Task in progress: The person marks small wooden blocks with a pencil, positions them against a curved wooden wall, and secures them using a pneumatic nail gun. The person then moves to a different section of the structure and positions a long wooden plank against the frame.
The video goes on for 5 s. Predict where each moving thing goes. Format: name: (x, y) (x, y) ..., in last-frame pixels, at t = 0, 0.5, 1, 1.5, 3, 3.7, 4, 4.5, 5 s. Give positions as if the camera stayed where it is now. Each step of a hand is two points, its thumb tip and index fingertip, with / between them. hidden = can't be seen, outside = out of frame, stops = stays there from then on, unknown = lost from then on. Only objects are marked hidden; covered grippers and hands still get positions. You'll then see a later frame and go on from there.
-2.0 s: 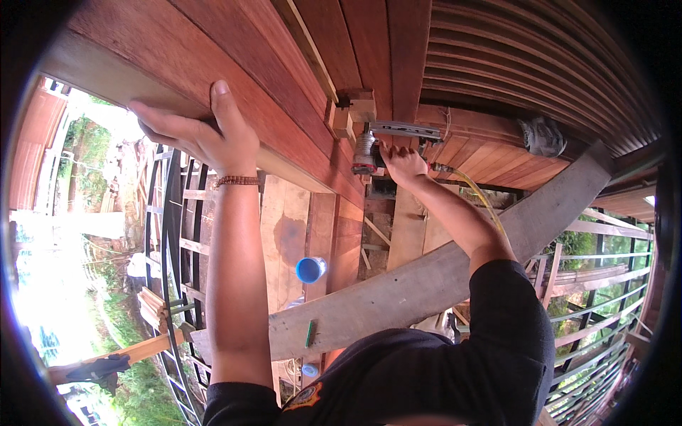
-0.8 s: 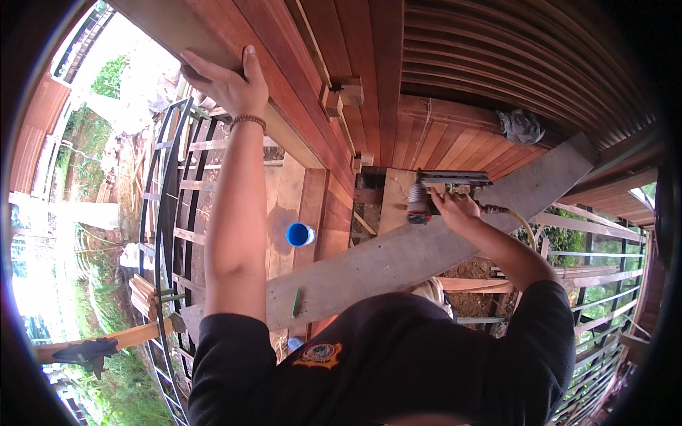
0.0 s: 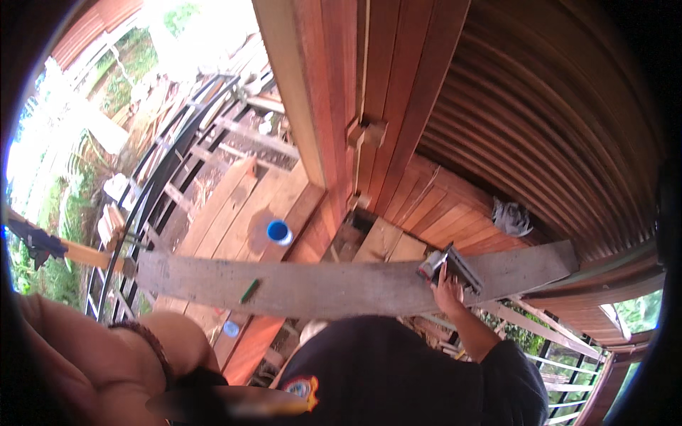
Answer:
pneumatic nail gun: (448, 267) (459, 263) (466, 269) stops
right hand: (432, 286)/(446, 262) (444, 277)/(456, 257) (442, 285)/(457, 261) (441, 329)/(465, 317) (288, 413)/(286, 415) (335, 425)/(336, 425) outside outside outside

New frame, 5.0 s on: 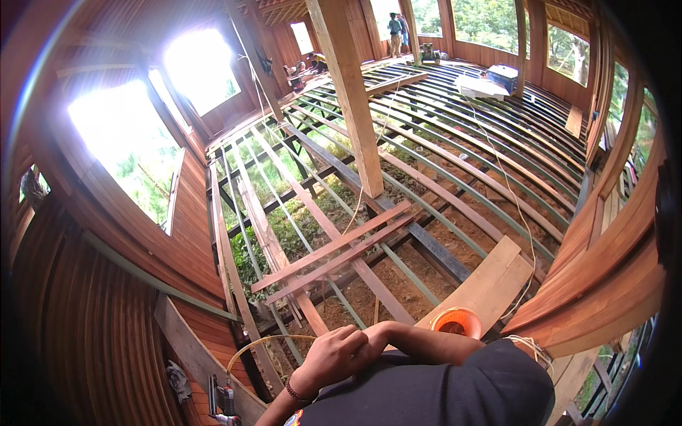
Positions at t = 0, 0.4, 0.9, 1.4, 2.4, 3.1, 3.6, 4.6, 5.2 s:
left hand: (367, 355)/(362, 347) (372, 350)/(376, 333) (376, 349)/(375, 336) (377, 348)/(375, 335) (379, 353)/(379, 337) (381, 358)/(378, 344) (383, 357)/(377, 351) (380, 355)/(370, 341) unknown
right hand: (363, 372)/(346, 367) (369, 374)/(349, 369) (370, 374)/(348, 368) (373, 376)/(350, 370) (377, 380)/(350, 373) (378, 385)/(349, 378) (382, 383)/(351, 377) (373, 369)/(339, 368) (359, 358)/(331, 358)

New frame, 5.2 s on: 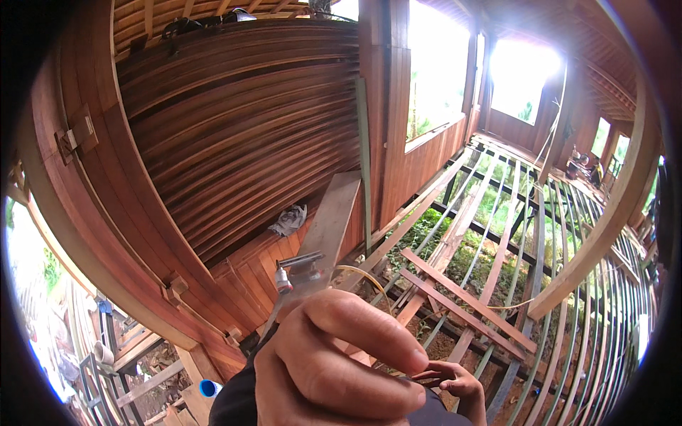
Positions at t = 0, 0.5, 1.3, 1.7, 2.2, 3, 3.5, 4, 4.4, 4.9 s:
left hand: outside outside (447, 398)/(462, 386) (429, 379)/(454, 368) (430, 365)/(449, 354) (357, 324)/(354, 323) (404, 339)/(401, 339) (452, 383)/(449, 382) outside outside
right hand: (441, 387)/(421, 362) (435, 379)/(420, 357) (413, 377)/(415, 369) (401, 382)/(403, 367) (400, 372)/(400, 360) (380, 410)/(381, 409) (334, 425)/outside outside (333, 415)/(328, 412) outside

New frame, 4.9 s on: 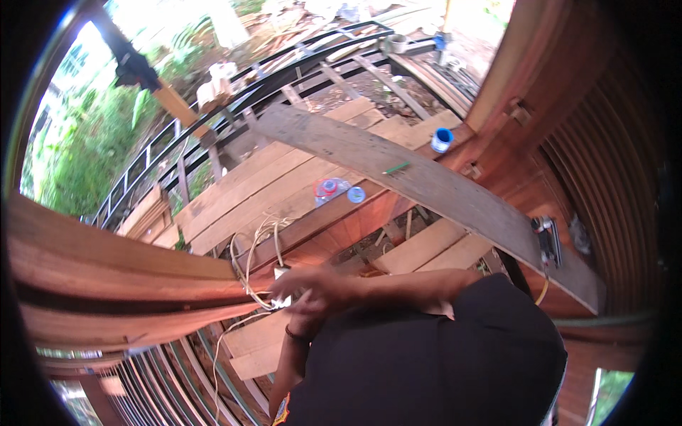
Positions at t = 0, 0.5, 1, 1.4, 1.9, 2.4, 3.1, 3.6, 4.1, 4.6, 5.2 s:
left hand: (320, 303)/(329, 294) (402, 257)/(412, 255) (443, 239)/(448, 245) (434, 246)/(441, 254) (414, 257)/(420, 268) (407, 253)/(408, 270) (478, 309)/(472, 312) (498, 329)/(492, 328) (498, 325)/(492, 324) (496, 327)/(491, 328) (490, 332)/(485, 334)
right hand: (292, 308)/(278, 291) (338, 331)/(315, 311) (402, 276)/(387, 252) (376, 261)/(366, 232) (352, 261)/(348, 229) (350, 253)/(360, 226) (449, 301)/(465, 277) (478, 316)/(498, 298) (483, 312)/(501, 294) (482, 315)/(500, 297) (477, 316)/(495, 298)

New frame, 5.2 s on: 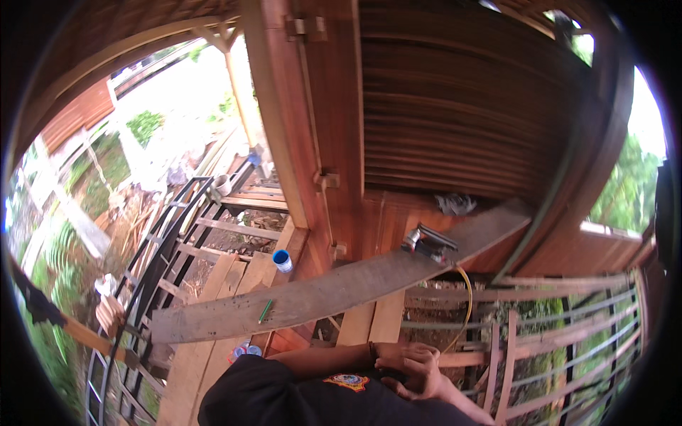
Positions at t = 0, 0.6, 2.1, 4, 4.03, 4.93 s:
long reddish wooden plank: (509, 364) (509, 364) (509, 364) (509, 364) (509, 364) (491, 411)
left hand: (427, 365)/(430, 366) (373, 365)/(373, 369) (430, 414)/(430, 410) outside outside outside
right hand: (382, 380)/(380, 360) (437, 392)/(429, 384) outside outside outside outside

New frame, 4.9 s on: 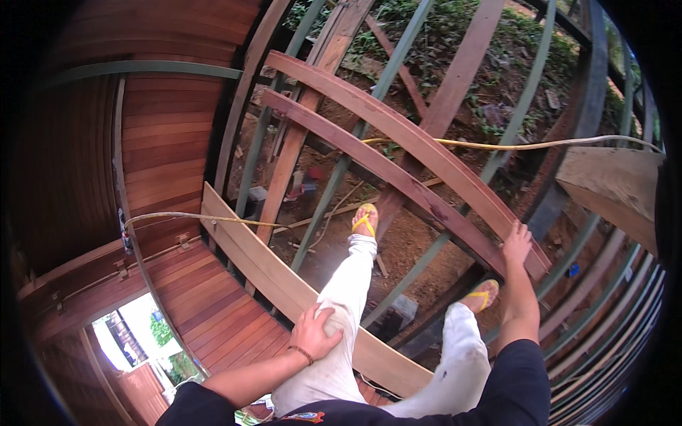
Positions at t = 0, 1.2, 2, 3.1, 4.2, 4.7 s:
long reddish wooden plank: (418, 141) (338, 210) (480, 302) hidden hidden hidden
left hand: (340, 331)/(331, 311) (347, 232)/(372, 244) (479, 220)/(483, 207) (572, 411)/(566, 374) unknown
right hand: (503, 246)/(518, 223) (382, 399)/(427, 378) outside outside unknown

